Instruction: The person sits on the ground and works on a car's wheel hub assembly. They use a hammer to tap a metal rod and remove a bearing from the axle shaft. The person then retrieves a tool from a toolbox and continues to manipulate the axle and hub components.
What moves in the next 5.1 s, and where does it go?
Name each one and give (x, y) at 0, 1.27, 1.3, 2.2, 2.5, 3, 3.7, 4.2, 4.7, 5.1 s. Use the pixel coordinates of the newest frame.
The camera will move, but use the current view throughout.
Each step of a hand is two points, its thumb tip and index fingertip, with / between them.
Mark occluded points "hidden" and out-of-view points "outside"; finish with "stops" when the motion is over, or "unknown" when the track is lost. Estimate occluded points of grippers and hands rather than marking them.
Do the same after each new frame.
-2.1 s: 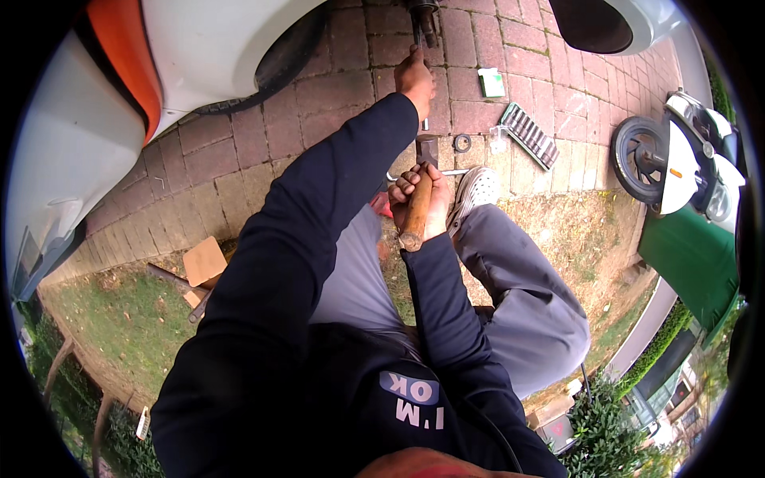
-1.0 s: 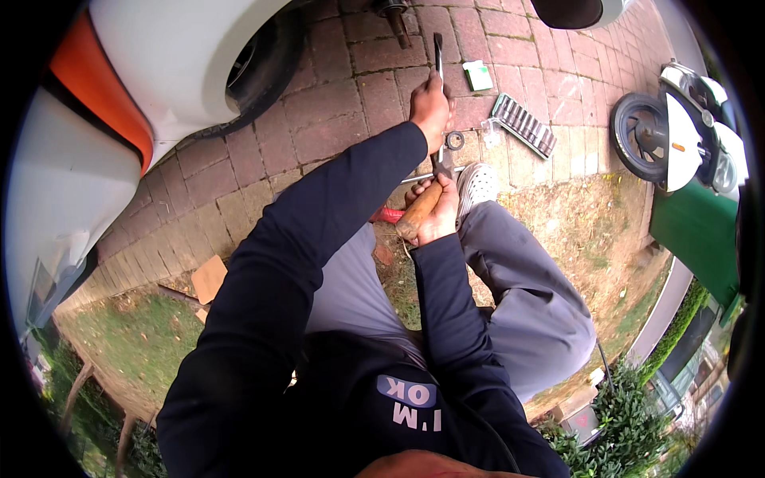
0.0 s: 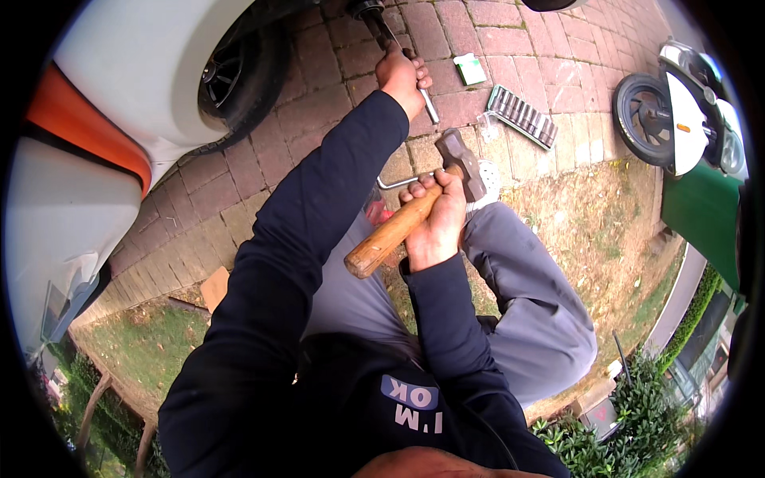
wooden-handled hammer: (421, 206) (415, 208) (410, 203) (449, 214) (460, 201) (448, 185) (454, 204) (409, 207) (386, 211) (382, 201)
thin metal pry bar: (414, 74) (409, 71) (409, 72) (416, 70) (417, 69) (417, 66) (427, 85) (382, 84) stops
left hand: (391, 42)/(407, 56) (386, 41)/(404, 55) (386, 41)/(405, 55) (398, 41)/(410, 55) (401, 42)/(410, 55) (403, 39)/(414, 53) (420, 59)/(426, 71) (370, 51)/(386, 68) stops
right hand: (444, 167)/(440, 174) (441, 170)/(437, 175) (438, 165)/(435, 171) (466, 188)/(465, 194) (478, 172)/(475, 176) (463, 155)/(459, 160) (465, 176)/(463, 182) (419, 179)/(417, 185) (397, 185)/(390, 192) (395, 174)/(386, 183)

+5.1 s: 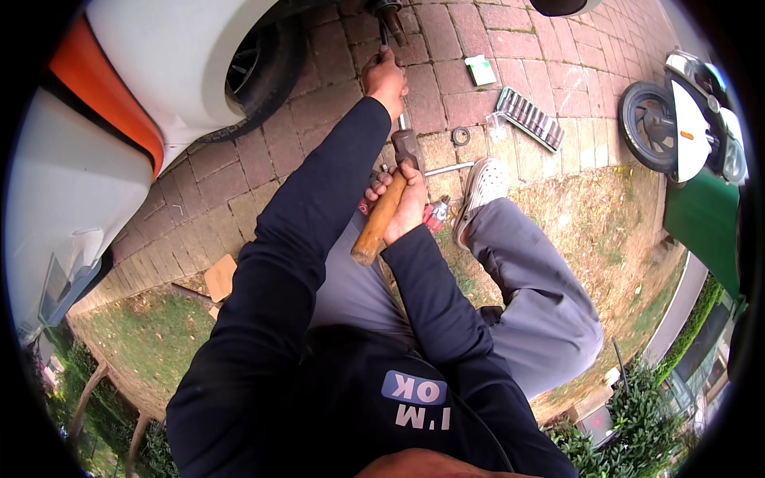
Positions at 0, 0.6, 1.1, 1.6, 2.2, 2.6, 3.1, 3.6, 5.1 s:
wooden-handled hammer: (392, 194) (419, 209) (434, 202) (443, 199) (450, 224) (423, 214) (444, 214) (455, 237) (461, 180)
thin metal pry bar: (392, 76) (390, 73) (426, 68) (426, 68) (426, 70) (432, 69) (425, 68) (427, 66) (413, 98)
left hand: (388, 48)/(396, 62) (387, 49)/(396, 63) (407, 41)/(424, 54) (403, 38)/(421, 51) (403, 37)/(419, 52) (412, 39)/(427, 53) (401, 37)/(416, 51) (400, 36)/(418, 50) (402, 70)/(417, 87)
right hand: (406, 168)/(397, 176) (431, 190)/(424, 198) (446, 177)/(442, 182) (463, 169)/(459, 174) (475, 192)/(468, 198) (445, 177)/(439, 184) (463, 180)/(459, 186) (480, 201)/(471, 208) (472, 151)/(465, 155)

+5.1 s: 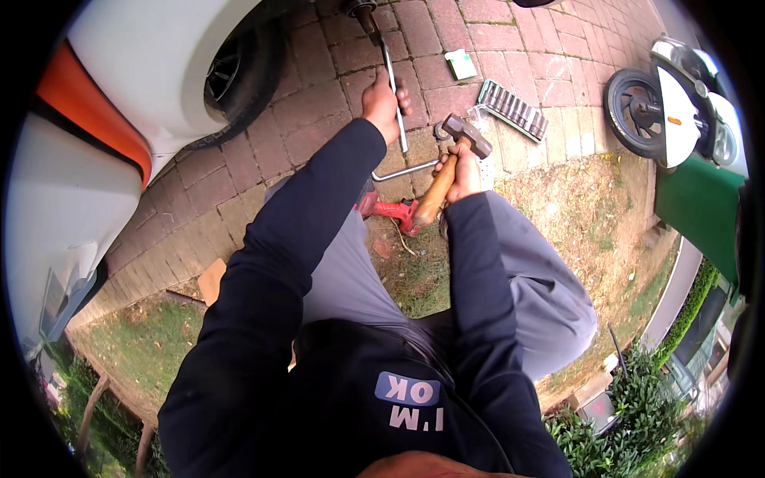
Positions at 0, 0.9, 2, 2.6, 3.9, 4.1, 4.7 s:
wooden-handled hammer: (446, 174) (452, 150) stops
thin metal pry bar: (394, 96) (343, 89) (342, 143) stops
axle shaft with bearing: (367, 20) (370, 36) (598, 359) (561, 370) (460, 360) (466, 309) (561, 467)
left hand: (383, 68)/(398, 85) (355, 86)/(353, 90) (520, 204)/(542, 227) (417, 191)/(397, 155) (443, 219)/(397, 173) (433, 173)/(412, 147) (466, 307)/(461, 316)
right hand: (456, 145)/(449, 149) (373, 65)/(385, 63) (592, 352)/(604, 332) (539, 215)/(552, 179) (428, 257)/(416, 219) (448, 254)/(454, 225) (626, 307)/(646, 303)

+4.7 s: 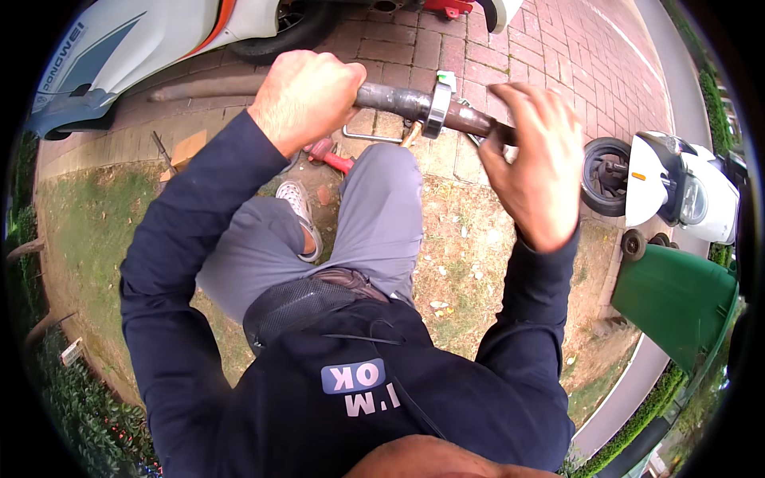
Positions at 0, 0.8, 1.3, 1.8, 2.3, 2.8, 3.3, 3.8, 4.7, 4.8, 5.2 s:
axle shaft with bearing: (353, 93) (196, 127) (107, 217) (117, 288) (122, 294) (108, 260) (124, 168) (148, 137) (148, 154) (146, 154) (155, 152)
metal bearing flange bracket: hidden hidden (179, 192) (178, 202) (177, 210) (70, 222) (79, 173) (93, 144) (166, 140) (156, 140) (165, 133)
left hand: (345, 98)/(336, 86) (132, 113)/(166, 106) (47, 241)/(78, 245) (76, 328)/(100, 318) (91, 331)/(109, 321) (76, 296)/(93, 287) (79, 173)/(106, 175) (110, 121)/(146, 131) (104, 150)/(147, 149) (105, 152)/(148, 149) (113, 149)/(157, 147)
right hand: (494, 131)/(496, 94) (269, 171)/(282, 149) (438, 144)/(443, 137) (352, 124)/(354, 111) (220, 195)/(218, 190) (207, 113)/(198, 117) (286, 65)/(257, 74) (323, 80)/(294, 85) (303, 92)/(263, 98) (305, 94)/(263, 98) (302, 100)/(259, 108)

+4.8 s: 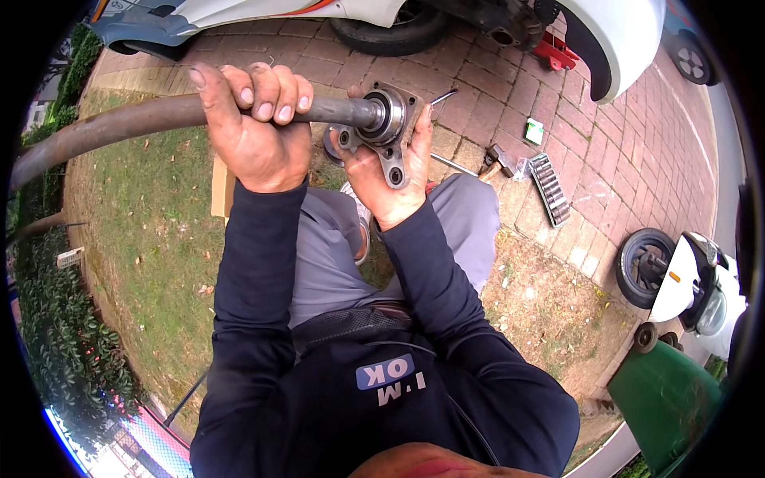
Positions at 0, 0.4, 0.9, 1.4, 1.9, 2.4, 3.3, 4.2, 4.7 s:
axle shaft with bearing: (239, 106) (252, 109) (275, 99) (275, 99) (267, 106) (268, 101) (283, 101) (375, 69) (483, 45)
metal bearing flange bracket: (388, 129) (370, 113) (429, 127) (436, 129) (415, 138) (421, 140) (406, 130) (446, 98) (433, 38)
left hand: (183, 83)/(243, 102) (195, 84)/(255, 103) (168, 78)/(221, 103) (166, 73)/(217, 96) (166, 84)/(222, 106) (182, 70)/(234, 98) (176, 66)/(214, 95) (283, 44)/(313, 55) (478, 89)/(449, 48)
right hand: (432, 109)/(383, 94) (425, 114)/(375, 103) (423, 125)/(384, 109) (426, 132)/(387, 111) (423, 138)/(360, 131) (398, 157)/(372, 134) (376, 154)/(387, 99) (482, 45)/outside outside

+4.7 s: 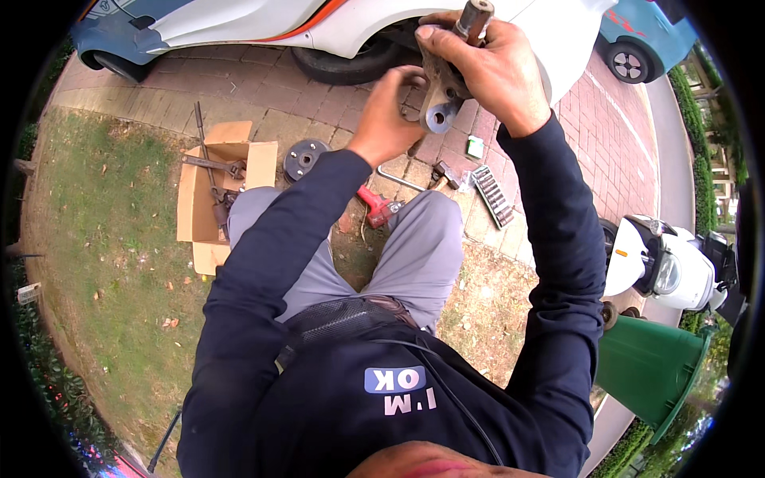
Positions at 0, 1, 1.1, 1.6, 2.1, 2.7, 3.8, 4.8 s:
wooden-handled hammer: (439, 180) (439, 180) (439, 180) (439, 180) (439, 180) (439, 180) (602, 123) (636, 64)
axle shaft with bearing: (445, 78) (472, 105) (473, 111) (443, 115) (436, 131) (390, 121) (415, 82) (438, 98)
metal bearing flange bracket: (443, 81) (467, 101) (468, 107) (458, 119) (459, 134) (400, 134) (425, 88) (448, 103)
left hand: (439, 112)/(418, 80) (463, 147)/(462, 134) (459, 156)/(462, 136) (438, 143)/(451, 137) (427, 154)/(433, 142) (394, 161)/(394, 137) (411, 117)/(407, 114) (430, 129)/(428, 119)
right hand: (433, 33)/(429, 27) (488, 138)/(494, 70) (485, 147)/(491, 74) (465, 167)/(484, 75) (478, 181)/(506, 65) (468, 158)/(473, 157) (594, 186)/(596, 132) (625, 121)/(643, 66)

